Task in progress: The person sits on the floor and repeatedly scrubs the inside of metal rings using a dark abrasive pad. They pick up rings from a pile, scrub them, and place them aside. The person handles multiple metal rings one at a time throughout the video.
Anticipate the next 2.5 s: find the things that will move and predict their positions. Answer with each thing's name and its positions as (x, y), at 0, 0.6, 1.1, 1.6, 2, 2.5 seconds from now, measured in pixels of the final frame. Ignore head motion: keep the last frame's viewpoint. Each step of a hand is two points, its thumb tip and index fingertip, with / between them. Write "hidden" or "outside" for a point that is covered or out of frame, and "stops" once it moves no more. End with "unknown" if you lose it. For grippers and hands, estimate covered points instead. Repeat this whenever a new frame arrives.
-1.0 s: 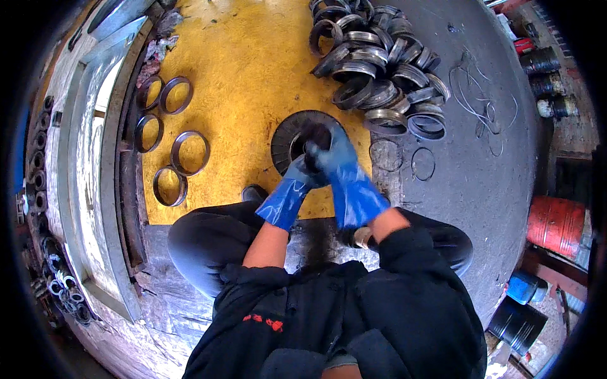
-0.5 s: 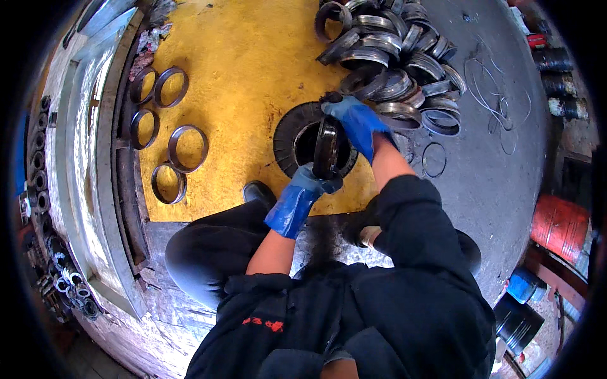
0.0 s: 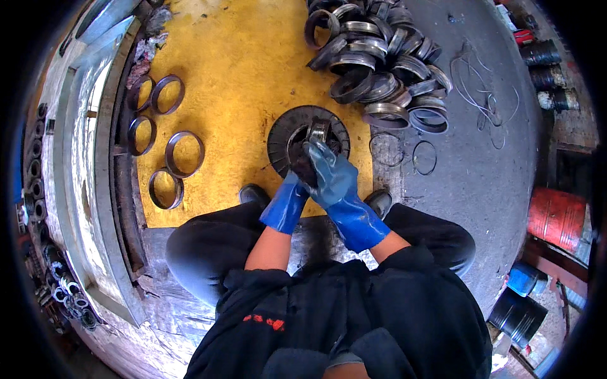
dark metal ring: (319, 140) (314, 148) (310, 160) (318, 153) (316, 159) (313, 155)
dark abrasive pad: (303, 165) (316, 101) (309, 117) (324, 110) (319, 113) (321, 118)
left hand: (320, 162)/(322, 155) (322, 172)/(321, 166) (320, 180)/(320, 171) (325, 165)/(325, 156) (325, 184)/(327, 172) (319, 164)/(321, 156)
right hand: (306, 172)/(312, 143) (308, 113)/(309, 107) (300, 128)/(310, 115) (319, 119)/(328, 113) (312, 120)/(323, 111) (312, 126)/(320, 118)

